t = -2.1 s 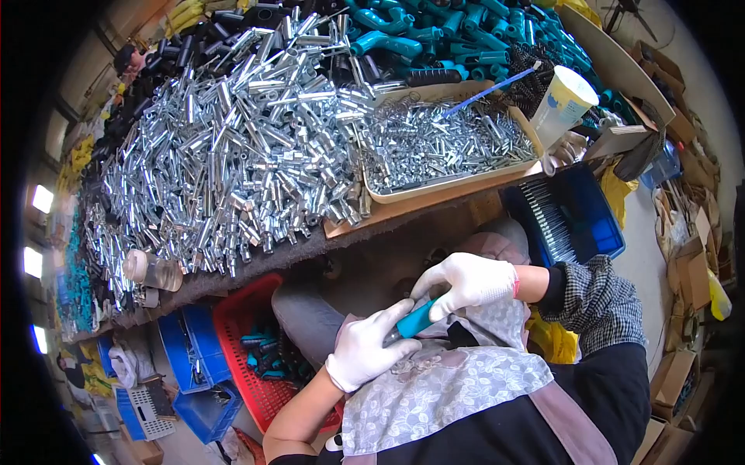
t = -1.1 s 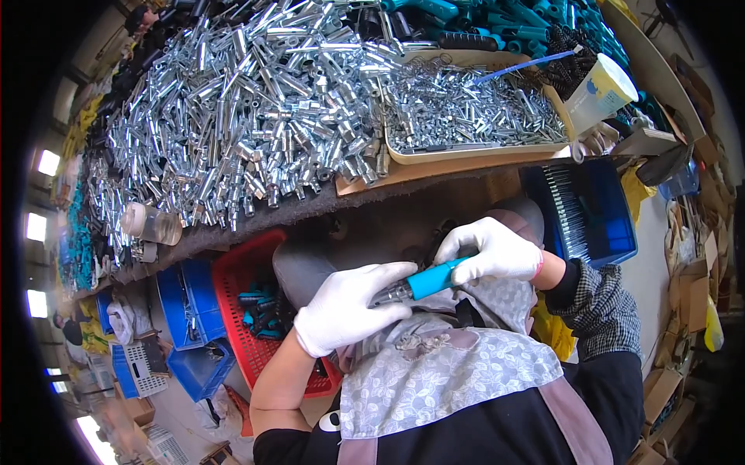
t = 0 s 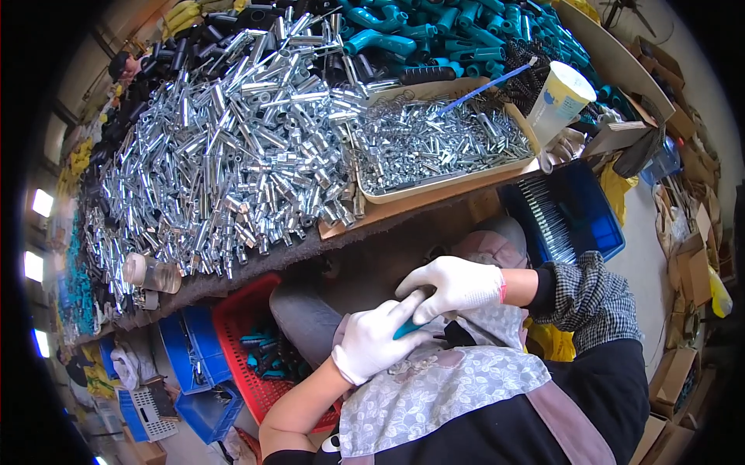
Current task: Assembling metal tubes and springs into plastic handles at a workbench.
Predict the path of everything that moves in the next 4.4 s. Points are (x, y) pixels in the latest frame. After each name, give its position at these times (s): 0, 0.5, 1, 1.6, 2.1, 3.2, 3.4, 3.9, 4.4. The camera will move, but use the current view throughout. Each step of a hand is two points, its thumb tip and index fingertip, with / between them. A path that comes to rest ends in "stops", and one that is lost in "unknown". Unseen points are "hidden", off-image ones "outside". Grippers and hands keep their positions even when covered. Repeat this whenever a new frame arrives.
teal plastic barrel with metal tube: (407, 329) (414, 295) (404, 301) (401, 318) (414, 318) (399, 319) (409, 305) (408, 252) (404, 263)
left hand: (426, 337)/(421, 297) (412, 319)/(407, 282) (404, 320)/(399, 287) (409, 328)/(398, 305) (415, 333)/(410, 303) (407, 339)/(399, 302) (412, 331)/(404, 293) (410, 282)/(416, 263) (411, 295)/(405, 269)
right hand: (415, 322)/(406, 297) (427, 148)/(432, 146) (422, 273)/(418, 266) (421, 312)/(417, 300) (423, 320)/(433, 314) (416, 328)/(420, 306) (429, 308)/(426, 284) (493, 130)/(493, 119) (457, 245)/(436, 228)

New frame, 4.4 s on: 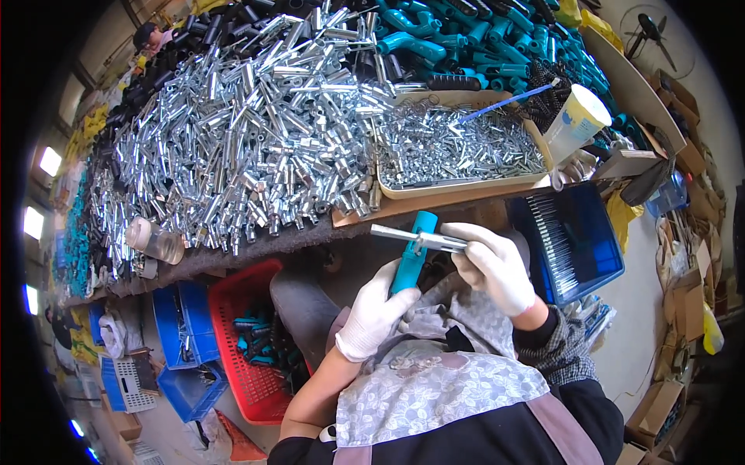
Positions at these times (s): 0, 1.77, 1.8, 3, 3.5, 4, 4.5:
teal plastic barrel with metal tube: (412, 260) (409, 279) (411, 280) (411, 287) (418, 288) (409, 287) (400, 292)
left hand: (416, 292)/(412, 266) (402, 318)/(400, 278) (402, 321)/(401, 280) (373, 316)/(374, 274) (404, 314)/(409, 275) (411, 314)/(398, 277) (400, 310)/(390, 280)
right hand: (467, 247)/(447, 230) (499, 175)/(497, 160) (487, 182)/(485, 167) (425, 274)/(433, 277) (419, 263)/(423, 260) (426, 160)/(432, 154) (434, 161)/(433, 158)

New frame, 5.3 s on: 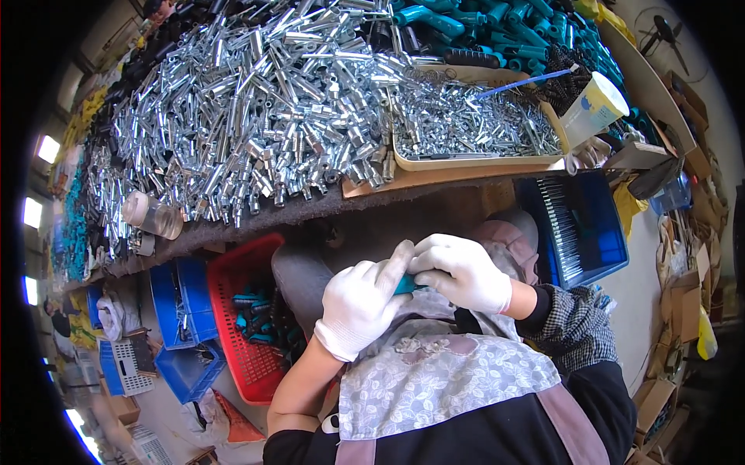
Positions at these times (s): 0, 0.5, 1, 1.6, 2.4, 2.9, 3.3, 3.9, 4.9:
teal plastic barrel with metal tube: (405, 285) (404, 288) (423, 264) (400, 243) (408, 228) (395, 253) (391, 253) (397, 247) (397, 254)
black grip sleeve: hidden hidden hidden hidden hidden hidden hidden (436, 43) (445, 149)
left hand: (405, 302)/(405, 241) (414, 301)/(398, 243) (410, 288)/(411, 257) (400, 271)/(397, 242) (404, 247)/(407, 220) (386, 265)/(394, 244) (382, 267)/(394, 245) (386, 260)/(398, 242) (388, 271)/(395, 243)
right hand: (418, 283)/(416, 271) (426, 291)/(412, 268) (443, 142)/(448, 141) (415, 255)/(418, 246) (423, 206)/(413, 211) (441, 125)/(446, 126) (483, 65)/(475, 55) (429, 42)/(429, 39) (468, 154)/(452, 118)

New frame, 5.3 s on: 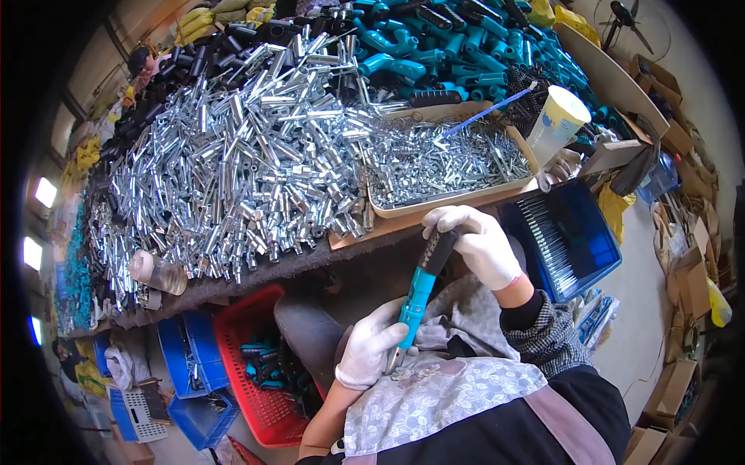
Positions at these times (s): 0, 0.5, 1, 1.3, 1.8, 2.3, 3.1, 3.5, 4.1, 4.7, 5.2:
teal plastic barrel with metal tube: (414, 307) (413, 305) (413, 307) (406, 318) (395, 324) (391, 327) (390, 330) (381, 316) (368, 324) (368, 324) (385, 332)
black grip sleeve: (436, 250) (433, 244) (440, 249) (415, 280) (413, 308) (408, 311) (409, 312) (398, 295) (384, 306) (382, 304) (403, 313)
dark coil spring: hidden hidden hidden hidden hidden hidden hidden (430, 267) (395, 274) (398, 271) (422, 281)
teal and black pistol handle: hidden hidden hidden hidden hidden hidden hidden hidden hidden (450, 98) (462, 219)
left hand: (407, 326)/(410, 300) (407, 319)/(409, 294) (405, 321)/(406, 297) (398, 311)/(411, 299) (428, 329)/(404, 292) (422, 330)/(403, 297) (425, 335)/(403, 296) (413, 317)/(389, 281) (398, 325)/(376, 291) (398, 325)/(375, 291) (417, 336)/(397, 298)
right hand: (452, 246)/(438, 226) (450, 244)/(419, 222) (442, 242)/(431, 220) (422, 278)/(400, 253) (429, 242)/(422, 243) (423, 163)/(422, 168) (430, 148)/(432, 142) (448, 246)/(437, 251) (398, 262)/(395, 248) (451, 100)/(447, 82) (478, 216)/(449, 197)

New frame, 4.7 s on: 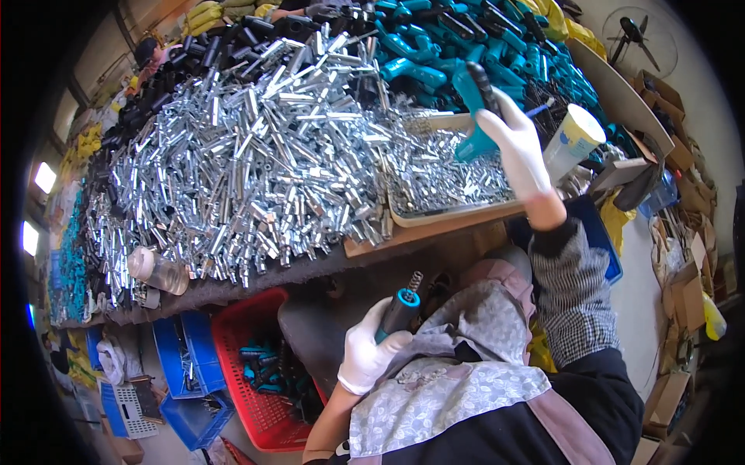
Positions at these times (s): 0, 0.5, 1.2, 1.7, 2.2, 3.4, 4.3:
teal plastic barrel with metal tube: (383, 334) (401, 343) (385, 351) (369, 375) hidden hidden (385, 329)
black grip sleeve: (398, 314) (420, 323) (407, 339) (402, 357) (404, 327) (373, 342) (420, 342)
dark coil spring: (416, 281) (440, 292) hidden hidden hidden hidden hidden
teal and black pistol handle: (477, 110) (488, 233) (468, 311) (451, 287) (470, 320) (432, 320) (458, 352)
left hand: (416, 336)/(390, 300) (433, 346)/(414, 308) (411, 363)/(398, 326) (396, 369)/(404, 362) (392, 349)/(389, 314) (386, 346)/(379, 332) (353, 292)/(348, 287)
right hand: (479, 113)/(474, 94) (506, 232)/(474, 211) (466, 338)/(438, 303) (452, 337)/(433, 347) (447, 297)/(429, 295) (459, 286)/(432, 279) (403, 336)/(393, 335)

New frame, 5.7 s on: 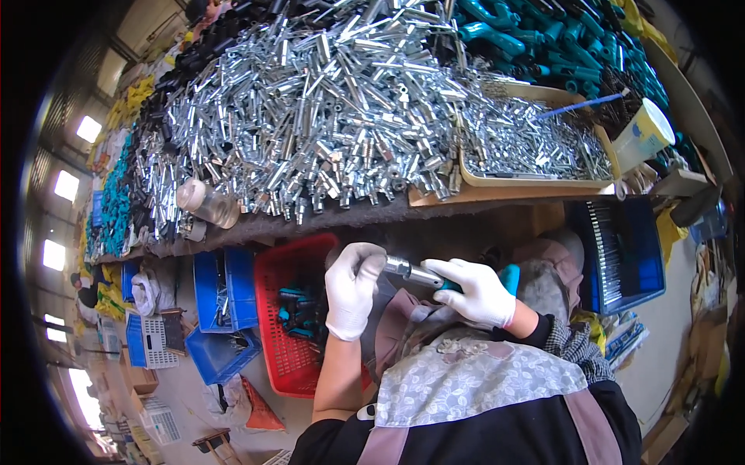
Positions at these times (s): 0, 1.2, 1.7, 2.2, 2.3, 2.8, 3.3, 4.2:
teal plastic barrel with metal tube: (448, 284) hidden hidden (476, 300) (476, 300) (482, 310) (480, 304) (476, 293)
teal and black pistol handle: (508, 279) (550, 278) (545, 280) (538, 283) (540, 283) (543, 281) (547, 279) (550, 279)
silver metal nozzle tube: (393, 265) (428, 288) (427, 296) (444, 304) (439, 301) (454, 319) (437, 296) (434, 293)
left hand: (382, 256)/(380, 257) (414, 284)/(410, 279) (421, 295)/(416, 288) (430, 314)/(435, 305) (425, 301)/(427, 292) (439, 327)/(446, 309) (427, 297)/(432, 289) (427, 306)/(431, 285)
right hand: (438, 298)/(427, 263) (452, 305)/(447, 276) (456, 311)/(449, 287) (464, 318)/(451, 298) (460, 314)/(450, 293) (472, 329)/(455, 313) (460, 310)/(458, 299) (462, 311)/(456, 288)

